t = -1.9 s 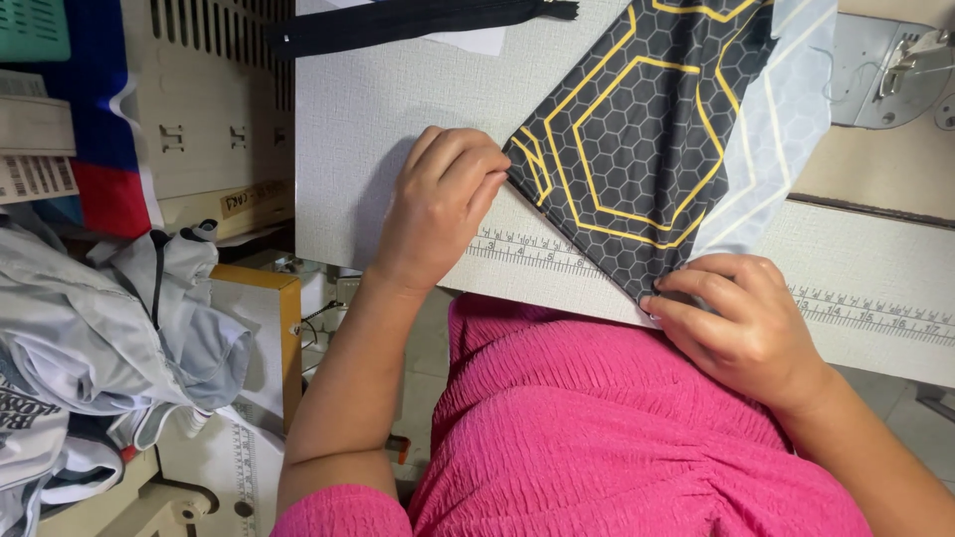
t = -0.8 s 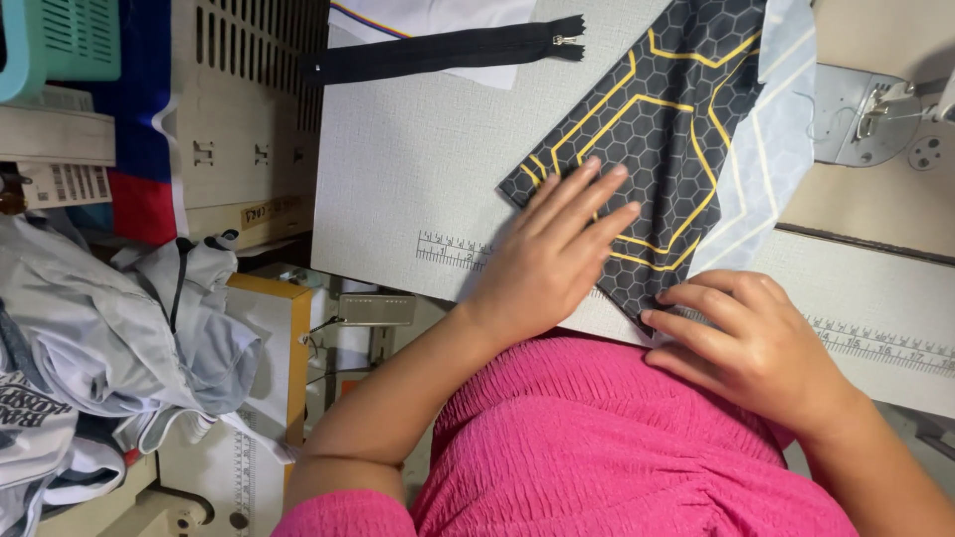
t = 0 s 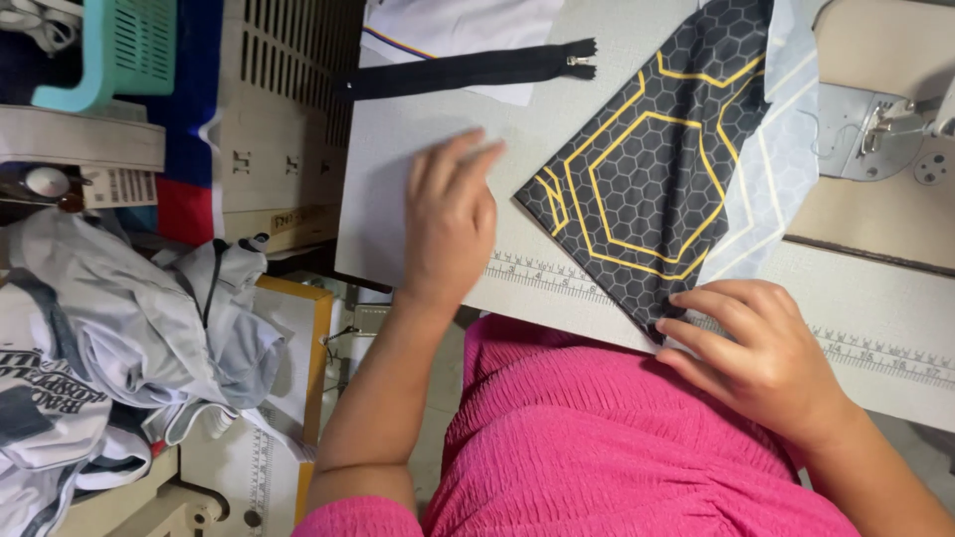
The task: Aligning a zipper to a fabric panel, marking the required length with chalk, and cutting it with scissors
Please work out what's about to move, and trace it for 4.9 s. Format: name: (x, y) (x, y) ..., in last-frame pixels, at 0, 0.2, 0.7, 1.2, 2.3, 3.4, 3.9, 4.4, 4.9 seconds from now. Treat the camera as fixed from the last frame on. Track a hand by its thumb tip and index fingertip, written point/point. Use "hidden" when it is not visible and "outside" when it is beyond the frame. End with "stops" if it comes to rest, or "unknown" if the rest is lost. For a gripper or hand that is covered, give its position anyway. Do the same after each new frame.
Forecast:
black zipper: (466, 70) (466, 70) (509, 122) (592, 230) (584, 232) (582, 235) stops
left hand: (472, 182)/(500, 143) (425, 88)/(419, 47) (485, 128)/(474, 123) (532, 197)/(548, 178) (514, 158)/(514, 129) (511, 156)/(509, 119) (502, 162)/(502, 128) (504, 166)/(504, 133) (507, 166)/(510, 134)
right hand: (659, 354)/(667, 327) (676, 342)/(676, 323) (659, 256)/(647, 237) (664, 256)/(650, 222) (687, 321)/(664, 294) (688, 326)/(682, 295) (682, 328)/(676, 305) (678, 329)/(672, 306) (671, 334)/(670, 308)

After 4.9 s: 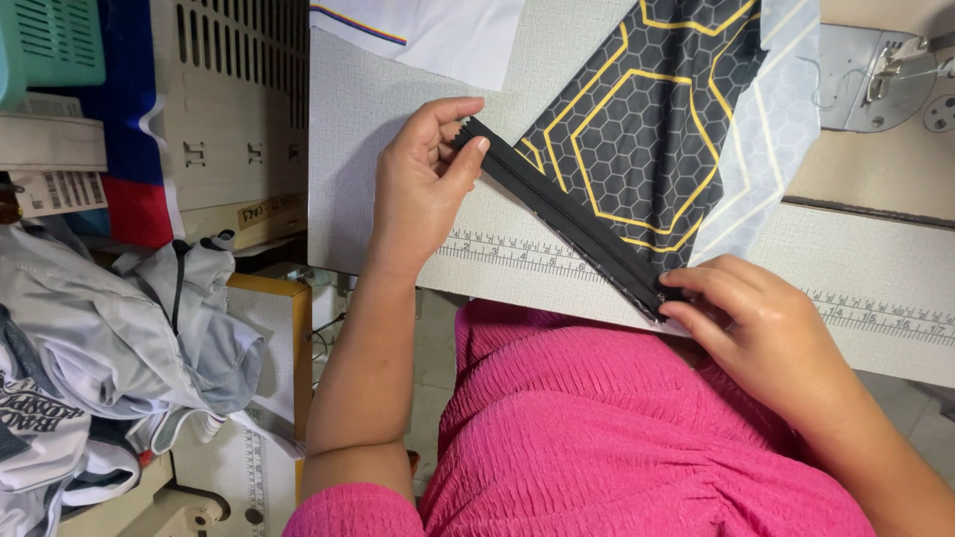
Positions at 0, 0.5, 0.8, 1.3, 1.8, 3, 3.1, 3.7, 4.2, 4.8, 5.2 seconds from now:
black zipper: (563, 215) (565, 214) (565, 215) (563, 215) (562, 215) (561, 215) (560, 213) (564, 218) (563, 219) (558, 221) (559, 239)
left hand: (483, 143)/(483, 107) (482, 143)/(481, 105) (482, 141)/(482, 105) (479, 139)/(479, 101) (480, 139)/(478, 101) (458, 137)/(472, 100) (442, 142)/(451, 105) (526, 243)/(536, 190) (528, 250)/(540, 195) (526, 247)/(534, 195) (530, 256)/(525, 199)
right hand: (667, 311)/(665, 285) (661, 327)/(672, 308) (666, 321)/(673, 312) (662, 328)/(668, 321) (659, 329)/(666, 320) (634, 321)/(639, 300) (634, 321)/(639, 301) (631, 325)/(637, 302) (630, 326)/(636, 303) (637, 333)/(632, 303) (522, 251)/(502, 218)

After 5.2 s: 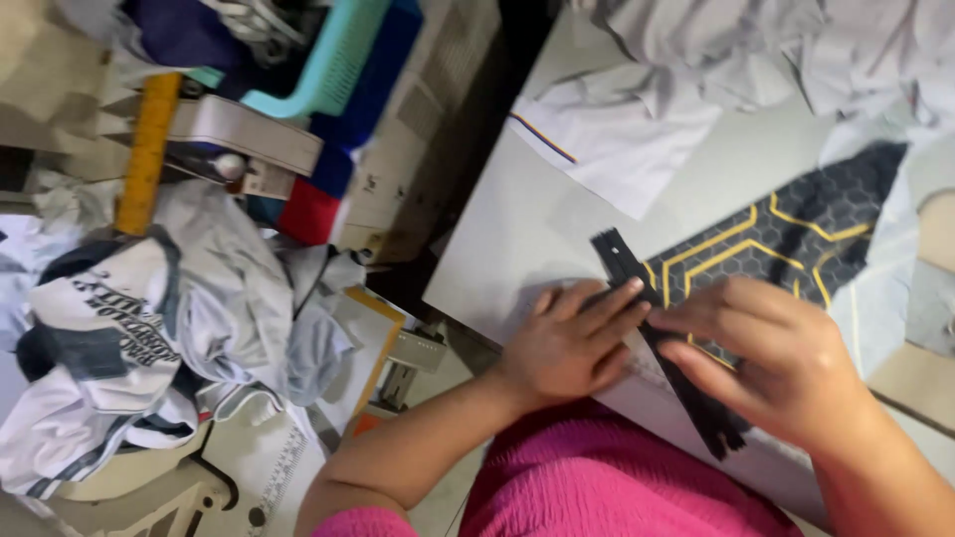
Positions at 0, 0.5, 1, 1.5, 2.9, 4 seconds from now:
black zipper: (664, 348) (625, 333) (612, 319) (609, 318) (656, 338) (663, 330)
yellow tailor's chalk: hidden hidden hidden (310, 38) (651, 263) (635, 269)
left hand: (631, 353)/(644, 305) (611, 345)/(627, 306) (610, 329)/(618, 298) (603, 330)/(616, 293) (622, 347)/(642, 303) (622, 343)/(645, 301)
right hand: (666, 350)/(656, 319) (403, 4)/(392, 0) outside/(341, 45) (321, 13)/(313, 34) (647, 274)/(646, 260) (645, 268)/(635, 264)

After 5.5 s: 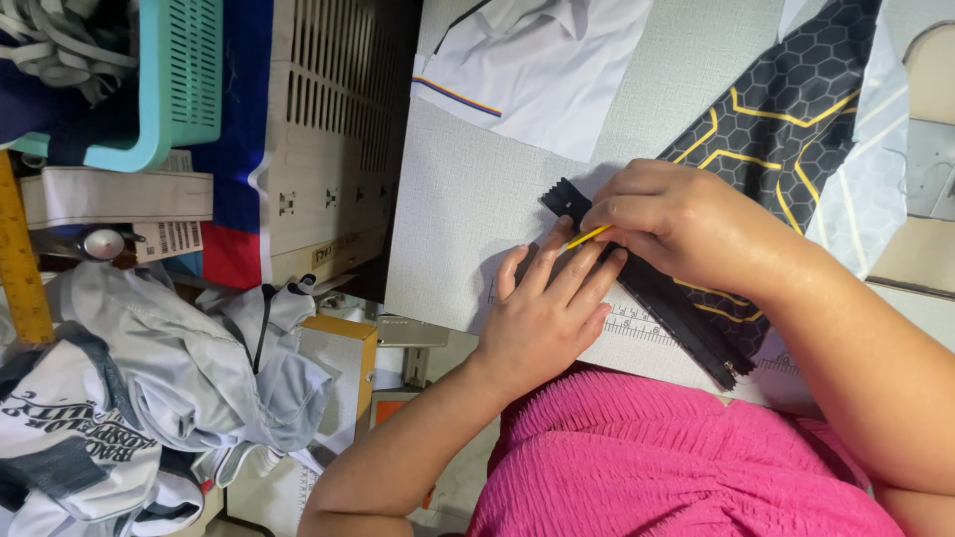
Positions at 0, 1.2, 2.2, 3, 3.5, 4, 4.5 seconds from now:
black zipper: (648, 286) (665, 324) (617, 323) stops
black and yellow hexagon-print fabric panel: (773, 176) (773, 176) (750, 184) (732, 182) (722, 165) (712, 169) (694, 179)
yellow tailor's chalk: (588, 236) (733, 253) (691, 298) (682, 356) (684, 350) (681, 354) (678, 362)
left hand: (607, 303)/(620, 252) (540, 282)/(556, 276) (614, 280)/(626, 264) (531, 155)/(533, 153) (467, 96)/(433, 87) (539, 183)/(543, 173) (537, 224)/(539, 208)
right hand: (601, 232)/(588, 226) (729, 268)/(729, 250) (697, 311)/(687, 291) (685, 369)/(658, 366) (684, 362)/(657, 359) (682, 364)/(660, 362) (679, 374)/(660, 374)

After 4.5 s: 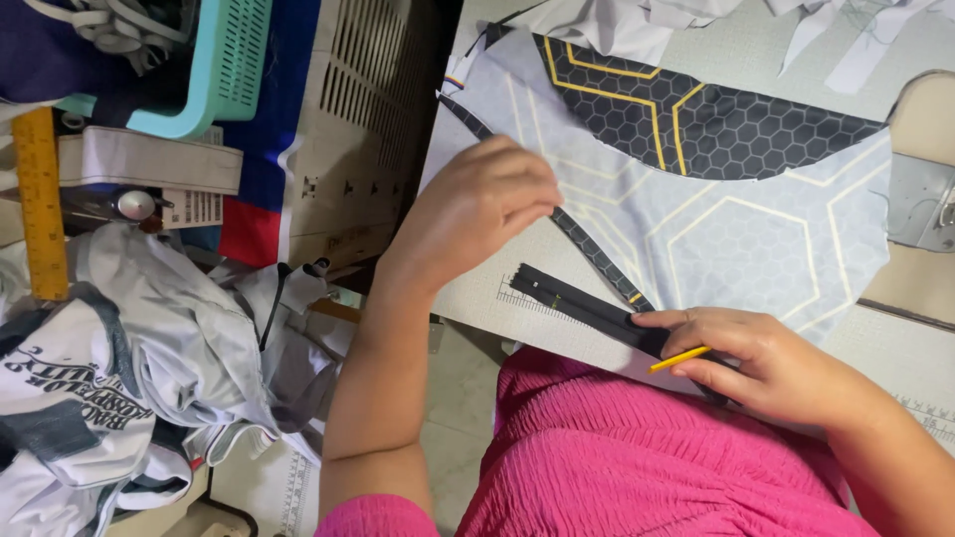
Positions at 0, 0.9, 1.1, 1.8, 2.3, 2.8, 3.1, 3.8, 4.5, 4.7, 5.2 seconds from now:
yellow tailor's chalk: (679, 358) (683, 358) (684, 359) (652, 337) (668, 309) (673, 306) (686, 311) (694, 348) (698, 326) stops
left hand: (556, 215)/(559, 199) (569, 221)/(554, 225) (565, 203)/(560, 214) (566, 186)/(571, 202) (577, 192)/(572, 204) (561, 168)/(559, 166) (558, 168)/(548, 172) (557, 166)/(546, 173) (541, 133)/(519, 131) (527, 126)/(531, 116) (526, 60)/(537, 38)
right hand: (679, 369)/(661, 369) (687, 369)/(669, 362) (687, 365)/(669, 369) (654, 353)/(631, 352) (669, 318)/(651, 321) (675, 315)/(658, 315) (691, 321)/(671, 321) (700, 361)/(682, 367) (696, 337)/(689, 347) (697, 338)/(697, 350) (696, 339)/(702, 353)

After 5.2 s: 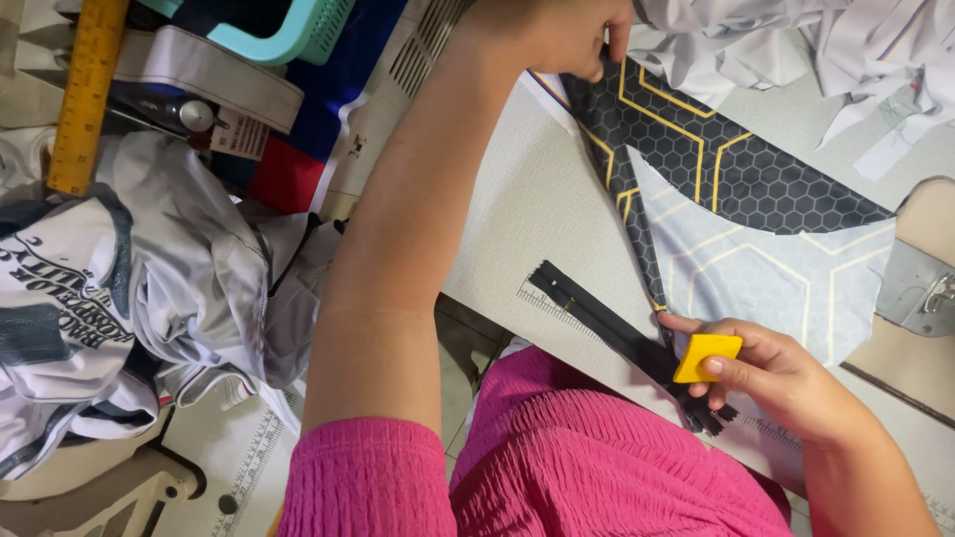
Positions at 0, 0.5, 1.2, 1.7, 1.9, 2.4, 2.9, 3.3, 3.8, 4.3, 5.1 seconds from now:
black and yellow hexagon-print fabric panel: (731, 221) (735, 226) (734, 226) (742, 229) (741, 231) (734, 229) (730, 203) (712, 200) (712, 194) stops
yellow tailor's chalk: (706, 357) (712, 361) (706, 363) (703, 364) (701, 368) (701, 372) (645, 251) (628, 253) (649, 244) (639, 249) (656, 243)
left hand: (597, 78)/(613, 61) (606, 66)/(628, 60) (608, 63)/(635, 42) (647, 224)/(637, 232) (633, 224)/(629, 238) (609, 250)/(607, 251) (592, 258)/(596, 254) (585, 254)/(597, 255) (573, 243)/(593, 250) (576, 282)/(613, 266) (579, 280)/(615, 266)
right hand: (703, 368)/(705, 382) (713, 372)/(696, 370) (705, 373)/(691, 378) (706, 374)/(683, 369) (707, 379)/(683, 377) (703, 385)/(688, 384) (639, 262)/(635, 250) (624, 262)/(621, 252) (648, 249)/(644, 244) (637, 255)/(630, 248) (659, 248)/(652, 241)

